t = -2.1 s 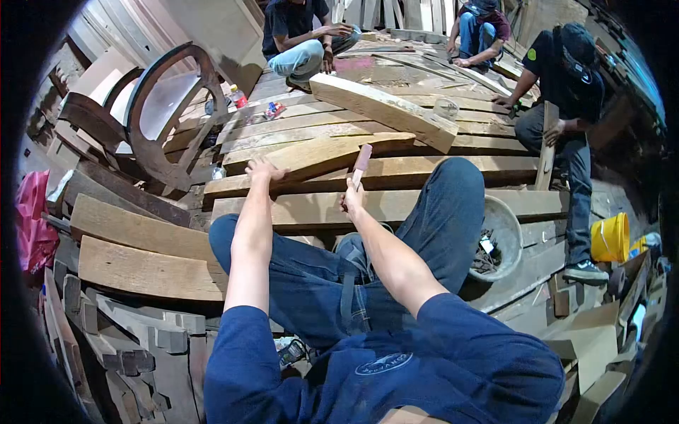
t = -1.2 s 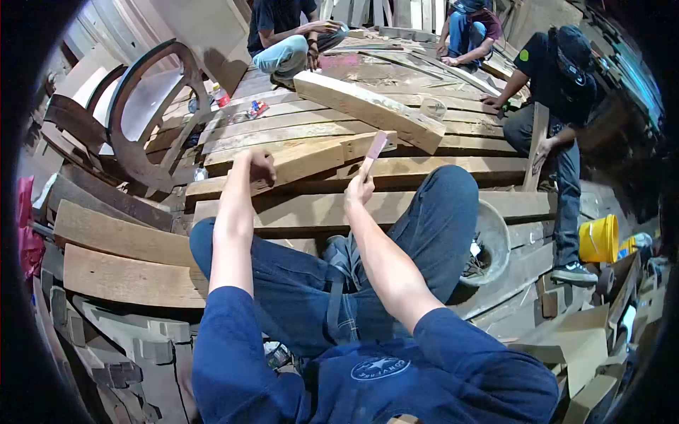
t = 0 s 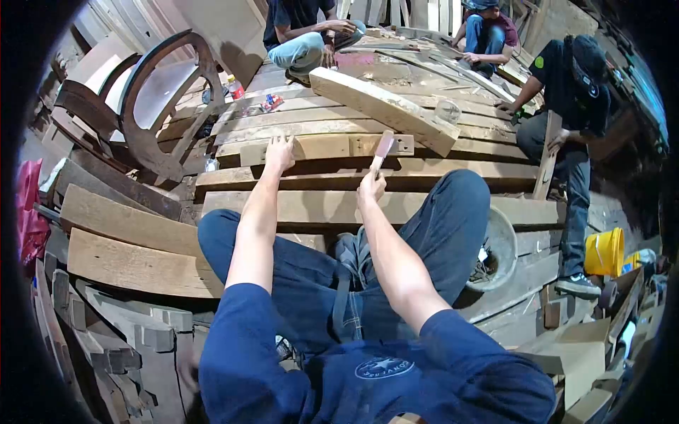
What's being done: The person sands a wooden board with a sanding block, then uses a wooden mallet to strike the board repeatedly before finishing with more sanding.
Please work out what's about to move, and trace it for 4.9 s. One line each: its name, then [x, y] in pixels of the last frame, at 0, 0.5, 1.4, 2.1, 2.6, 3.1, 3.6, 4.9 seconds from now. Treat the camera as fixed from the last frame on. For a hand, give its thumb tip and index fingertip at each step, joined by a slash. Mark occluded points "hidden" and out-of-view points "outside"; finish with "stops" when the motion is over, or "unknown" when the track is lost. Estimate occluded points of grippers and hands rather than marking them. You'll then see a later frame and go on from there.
curved wooden board with holes: [327, 147] [324, 150] [314, 160] [321, 159] [321, 159] [335, 163] [355, 157] [350, 161]
wooden sanding block: [381, 154] [377, 151] [313, 156] [314, 158] [317, 160] [323, 162] [341, 157] [336, 155]
left hand: [289, 159]/[290, 137] [288, 170]/[289, 141] [275, 191]/[268, 173] [229, 145]/[232, 141] [268, 224]/[253, 201] [281, 222]/[267, 198] [302, 201]/[287, 180] [302, 205]/[288, 169]
right hand: [373, 168]/[371, 173] [371, 165]/[372, 169] [319, 177]/[330, 169] [320, 184]/[331, 166] [326, 184]/[336, 168] [332, 188]/[341, 171] [349, 182]/[358, 162] [336, 187]/[344, 161]

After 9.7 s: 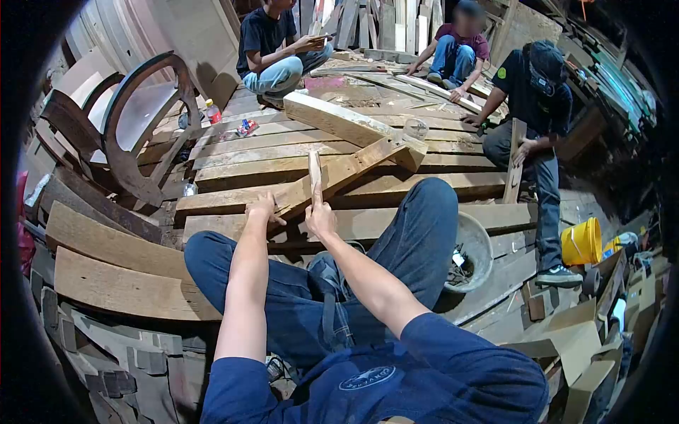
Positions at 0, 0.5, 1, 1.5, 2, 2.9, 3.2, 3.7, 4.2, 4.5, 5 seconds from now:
right hand: [310, 207]/[322, 180] [309, 208]/[323, 180] [309, 208]/[322, 180] [309, 208]/[322, 180] [307, 207]/[321, 181] [307, 204]/[321, 180] [307, 204]/[321, 180] [307, 204]/[322, 180] [307, 205]/[321, 180] [308, 206]/[322, 180] [321, 203]/[335, 200]

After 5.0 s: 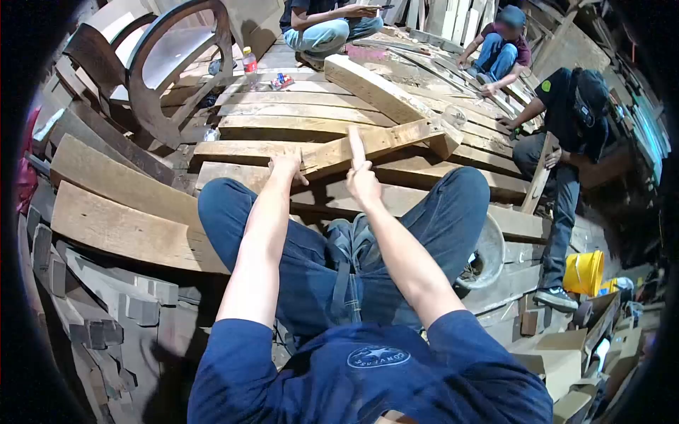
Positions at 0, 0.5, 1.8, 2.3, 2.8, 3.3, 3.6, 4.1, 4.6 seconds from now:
wooden sanding block: [356, 147] [341, 156] [365, 144] [390, 141] [382, 142] [370, 145] stops
right hand: [351, 170]/[365, 169] [348, 176]/[361, 173] [362, 163]/[376, 163] [380, 155]/[392, 160] [374, 157]/[386, 160] [360, 163]/[373, 167] [361, 162]/[373, 165] [360, 162]/[374, 167] [359, 168]/[371, 168]

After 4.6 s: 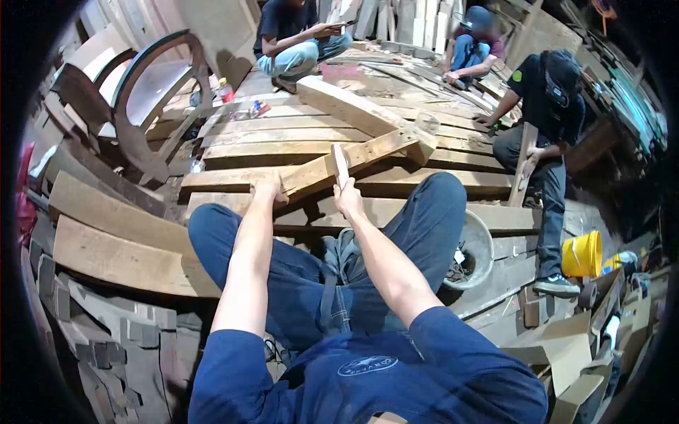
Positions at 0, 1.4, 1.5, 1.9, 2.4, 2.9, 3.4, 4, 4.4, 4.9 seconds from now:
wooden sanding block: [341, 165] [358, 168] [351, 171] [359, 166] [361, 165] [348, 168] [336, 169] [357, 166] [367, 163] [354, 163]
right hand: [336, 185]/[347, 184] [348, 189]/[363, 188] [342, 192]/[356, 190] [347, 187]/[361, 187] [348, 182]/[360, 183] [339, 187]/[352, 186] [333, 192]/[345, 188] [345, 182]/[356, 183] [358, 171]/[365, 184] [345, 174]/[349, 179]

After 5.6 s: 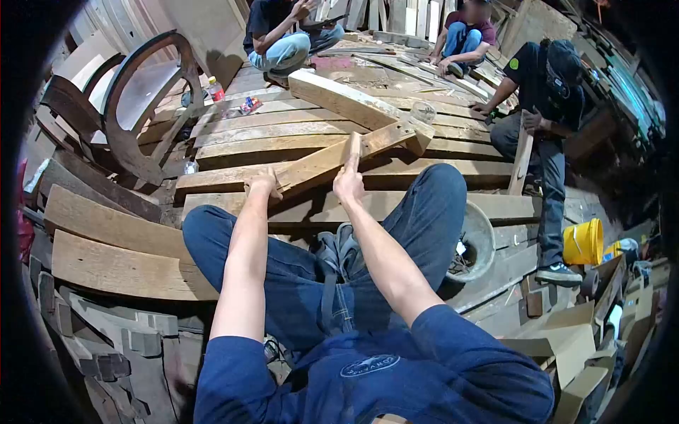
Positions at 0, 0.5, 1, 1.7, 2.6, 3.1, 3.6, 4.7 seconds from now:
wooden sanding block: [352, 154] [325, 161] [320, 163] [339, 158] [326, 163] [318, 167] [339, 163] [316, 166]
right hand: [341, 168]/[355, 153] [330, 181]/[334, 160] [325, 184]/[326, 160] [333, 180]/[339, 160] [326, 186]/[329, 162] [322, 190]/[323, 168] [332, 184]/[341, 161] [318, 188]/[322, 162]

